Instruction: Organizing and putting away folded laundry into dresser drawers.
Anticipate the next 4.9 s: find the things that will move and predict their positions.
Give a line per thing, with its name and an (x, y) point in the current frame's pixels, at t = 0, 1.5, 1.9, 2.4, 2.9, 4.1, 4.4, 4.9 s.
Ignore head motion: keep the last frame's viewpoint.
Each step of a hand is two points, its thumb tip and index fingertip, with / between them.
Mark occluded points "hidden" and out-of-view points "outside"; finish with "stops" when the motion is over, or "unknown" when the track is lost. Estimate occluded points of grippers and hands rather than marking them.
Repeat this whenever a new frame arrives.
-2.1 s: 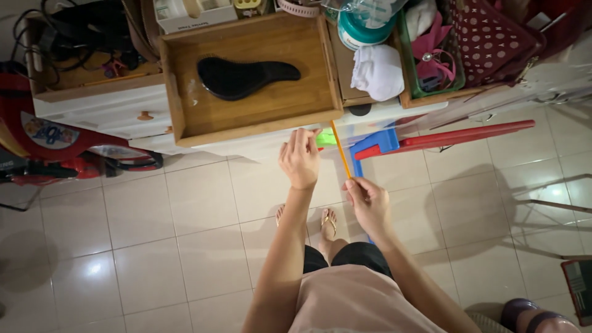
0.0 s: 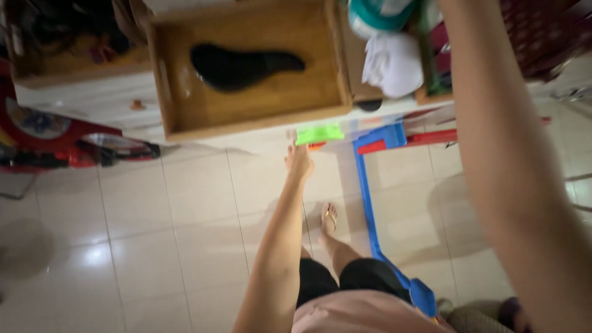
white drawer with blue handle: (313, 146) (323, 199) (326, 198) (326, 198) (326, 198) (326, 198) (326, 198) hidden
row of folded colorful clothes: hidden (316, 164) (316, 164) (309, 161) (303, 162) (343, 225) (343, 225) hidden
left hand: (308, 160)/(305, 141) (267, 196)/(268, 190) (249, 180)/(230, 168) (236, 161)/(235, 162) (243, 162)/(239, 160) outside/(419, 317) outside outside

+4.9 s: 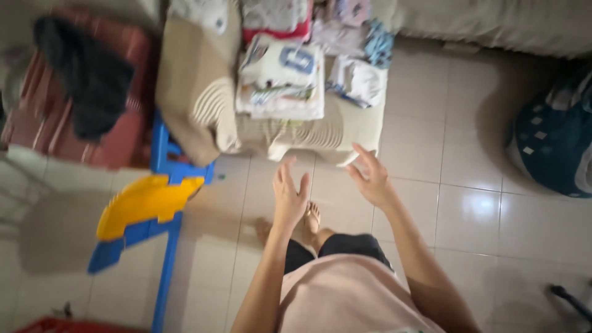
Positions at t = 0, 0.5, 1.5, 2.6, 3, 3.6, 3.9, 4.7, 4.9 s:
stack of folded shirts with cream printed top: (282, 67) (282, 67) (263, 50) (266, 42) (271, 35) (271, 37) (266, 38) (248, 37) (247, 36)
folded navy-striped white shirt and green shirt: hidden hidden hidden (301, 34) (301, 34) (289, 38) (294, 56) (294, 66) (347, 104)
left hand: (306, 176)/(291, 159) (331, 111)/(324, 100) (257, 58)/(264, 64) (292, 56)/(286, 50) (278, 45)/(273, 45) (281, 45)/(263, 43) (274, 45)/(257, 45) (254, 45)/(235, 44) (252, 45)/(233, 41)
right hand: (345, 165)/(354, 141) (373, 131)/(376, 115) (326, 67)/(323, 66) (296, 56)/(288, 45) (311, 67)/(314, 62) (288, 62)/(288, 54) (305, 64)/(310, 62) (309, 70)/(309, 71) (373, 118)/(362, 111)

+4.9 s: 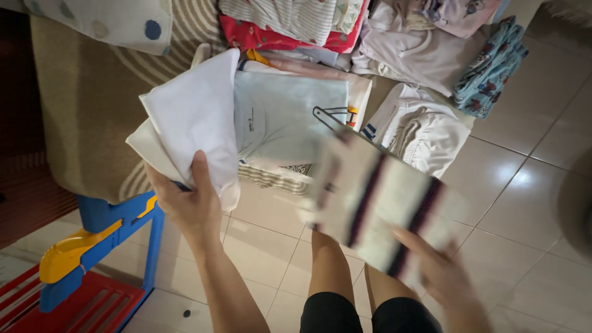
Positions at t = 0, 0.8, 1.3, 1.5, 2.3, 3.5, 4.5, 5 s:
stack of folded shirts with cream printed top: (190, 125) (247, 132) (265, 113) (269, 115) (238, 134) (199, 144) (254, 124) (254, 123)
folded navy-striped white shirt and green shirt: (384, 203) (387, 199) (406, 198) stops
white Adidas shirt with blue stripes: hidden hidden hidden hidden (301, 115) (415, 124) (420, 125) (420, 125)
left hand: (200, 154)/(154, 144) (254, 156)/(212, 149) (285, 148)/(256, 136) (300, 147)/(282, 129) (241, 150)/(231, 146) (182, 168)/(164, 166) (261, 155)/(244, 148) (267, 152)/(252, 145)
right hand: (415, 259)/(403, 230) (403, 213)/(410, 207) (349, 149)/(353, 138) (334, 139)/(349, 129) (307, 144)/(316, 127) (454, 155)/(465, 137) (325, 154)/(337, 147) (326, 148)/(344, 139)

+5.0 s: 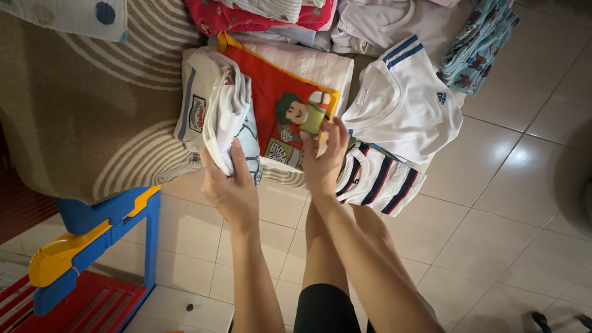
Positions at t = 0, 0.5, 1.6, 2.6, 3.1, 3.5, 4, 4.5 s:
stack of folded shirts with cream printed top: (217, 111) (217, 113) (213, 113) (245, 109) (239, 113) (250, 112) (246, 109) (251, 105)
red cartoon shirt: (282, 106) (283, 110) (367, 190) (383, 204) (358, 197) (363, 188) stops
left hand: (233, 141)/(218, 135) (226, 144)/(207, 136) (211, 137)/(195, 131) (263, 130)/(249, 126) (250, 135)/(232, 127) (295, 129)/(272, 117) (282, 120)/(273, 114) (297, 124)/(289, 117)
right hand: (304, 135)/(322, 124) (305, 134)/(322, 124) (393, 211)/(390, 200) (399, 234)/(395, 208) (383, 223)/(382, 206) (361, 163)/(367, 149) (321, 125)/(320, 121) (325, 111)/(318, 113)

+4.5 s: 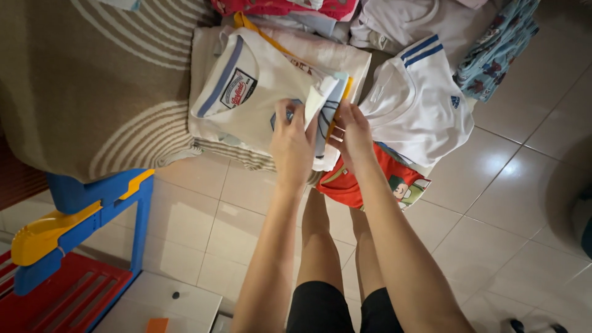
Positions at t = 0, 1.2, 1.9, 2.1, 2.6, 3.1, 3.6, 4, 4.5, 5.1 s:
stack of folded shirts with cream printed top: (268, 93) (278, 93) (267, 150) (290, 197) outside outside outside outside outside outside
left hand: (316, 115)/(308, 107) (327, 125)/(322, 88) (220, 175)/(251, 141) (266, 198)/(286, 176) outside outside outside outside outside outside
right hand: (342, 106)/(334, 107) (339, 120)/(334, 116) (294, 181)/(303, 149) (322, 253)/(331, 203) outside/(258, 321) outside outside outside outside outside

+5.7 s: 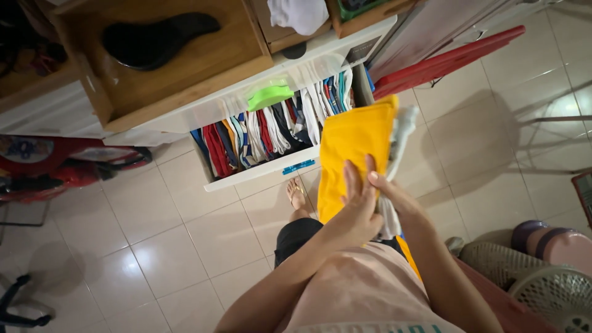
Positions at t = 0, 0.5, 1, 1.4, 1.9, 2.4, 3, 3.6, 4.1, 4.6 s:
row of folded colorful clothes: (273, 128) (273, 128) (260, 134) (255, 135) (258, 140) (256, 129) (256, 129) (257, 123) stops
stack of folded shirts with cream printed top: (363, 162) (411, 151) (403, 137) (394, 78) (350, 87) (342, 86) (340, 87) (343, 95) (339, 87) (335, 78)
left hand: (376, 212)/(368, 161) (359, 100)/(360, 95) (345, 96)/(340, 84) (335, 103)/(332, 97) (327, 105)/(331, 97) (335, 105)/(333, 88) (339, 112)/(335, 99) (353, 116)/(341, 121) (347, 115)/(343, 108) (315, 108)/(295, 85)
right hand: (378, 173)/(364, 161) (409, 160)/(408, 152) (403, 149)/(404, 142) (366, 102)/(384, 94) (336, 119)/(347, 96) (335, 97)/(333, 83) (336, 93)/(342, 75) (328, 61)/(334, 53) (349, 102)/(355, 90) (325, 94)/(327, 68)

